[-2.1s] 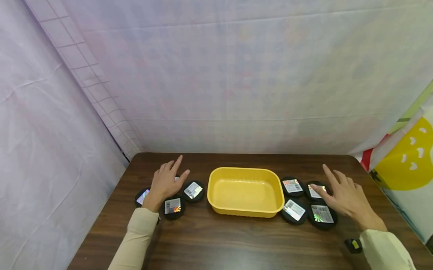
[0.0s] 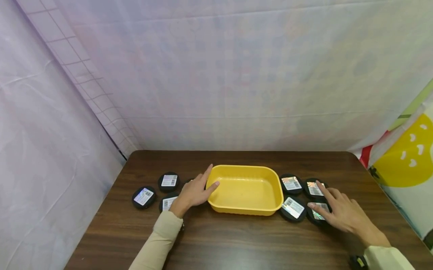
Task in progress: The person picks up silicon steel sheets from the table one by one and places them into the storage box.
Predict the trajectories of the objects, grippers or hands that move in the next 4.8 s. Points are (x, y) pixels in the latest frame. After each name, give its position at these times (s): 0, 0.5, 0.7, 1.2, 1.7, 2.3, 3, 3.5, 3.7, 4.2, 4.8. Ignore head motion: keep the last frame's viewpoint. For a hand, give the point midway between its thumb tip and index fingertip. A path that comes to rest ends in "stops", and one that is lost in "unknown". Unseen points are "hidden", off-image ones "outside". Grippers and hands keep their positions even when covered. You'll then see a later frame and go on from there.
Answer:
black round silicon steel sheet with label: (320, 213) (320, 213) (320, 213) (320, 213) (320, 213) (320, 213) (319, 213) (321, 213) (321, 213) (323, 211) (324, 200)
right hand: (317, 190) (316, 193) (316, 193) (314, 199) (310, 202) (306, 204) (306, 204) (307, 203) (309, 202) (310, 200) (311, 188)

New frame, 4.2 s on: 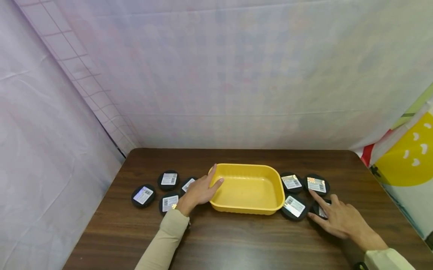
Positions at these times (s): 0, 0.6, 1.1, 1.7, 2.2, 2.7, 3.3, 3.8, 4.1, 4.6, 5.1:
black round silicon steel sheet with label: (324, 210) (325, 200) (319, 191) (310, 184) (303, 180) (294, 177) (284, 176) (275, 177) (272, 178) (268, 180) (265, 183)
right hand: (311, 199) (312, 187) (307, 179) (299, 173) (292, 169) (283, 167) (274, 167) (265, 170) (262, 171) (258, 174) (255, 177)

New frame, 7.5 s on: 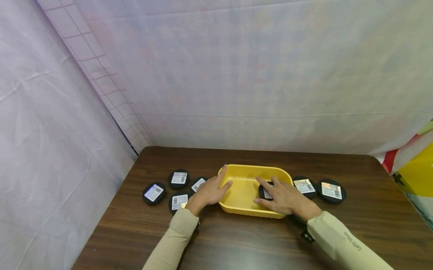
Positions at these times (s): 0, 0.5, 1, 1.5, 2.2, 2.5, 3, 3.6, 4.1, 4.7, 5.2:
right hand: (261, 187) (260, 188) (260, 189) (260, 190) (260, 192) (261, 193) (261, 193) (261, 193) (262, 190) (266, 190) (272, 187)

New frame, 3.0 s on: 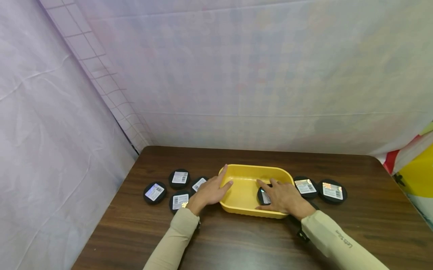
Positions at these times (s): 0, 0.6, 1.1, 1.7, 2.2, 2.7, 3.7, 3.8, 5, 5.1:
right hand: (262, 193) (262, 193) (263, 190) (267, 190) (273, 187) (283, 183) (297, 182) (298, 182) (314, 180) (315, 180)

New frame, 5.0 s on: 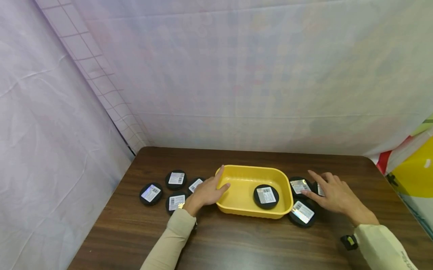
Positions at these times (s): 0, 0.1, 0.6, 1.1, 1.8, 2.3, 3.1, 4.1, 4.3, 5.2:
right hand: (309, 180) (310, 180) (316, 180) (319, 177) (317, 179) (313, 181) (317, 187) (316, 184) (316, 184) (322, 181)

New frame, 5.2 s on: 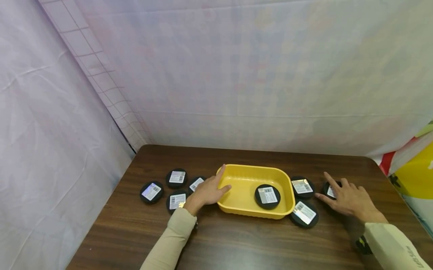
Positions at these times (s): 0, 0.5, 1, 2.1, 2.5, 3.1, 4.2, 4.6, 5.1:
black round silicon steel sheet with label: (334, 191) (337, 190) (337, 190) (332, 188) (332, 188) (331, 187) (327, 184) (324, 182) (321, 181)
right hand: (324, 181) (327, 179) (328, 178) (324, 180) (323, 180) (321, 178) (316, 175) (314, 174) (310, 173)

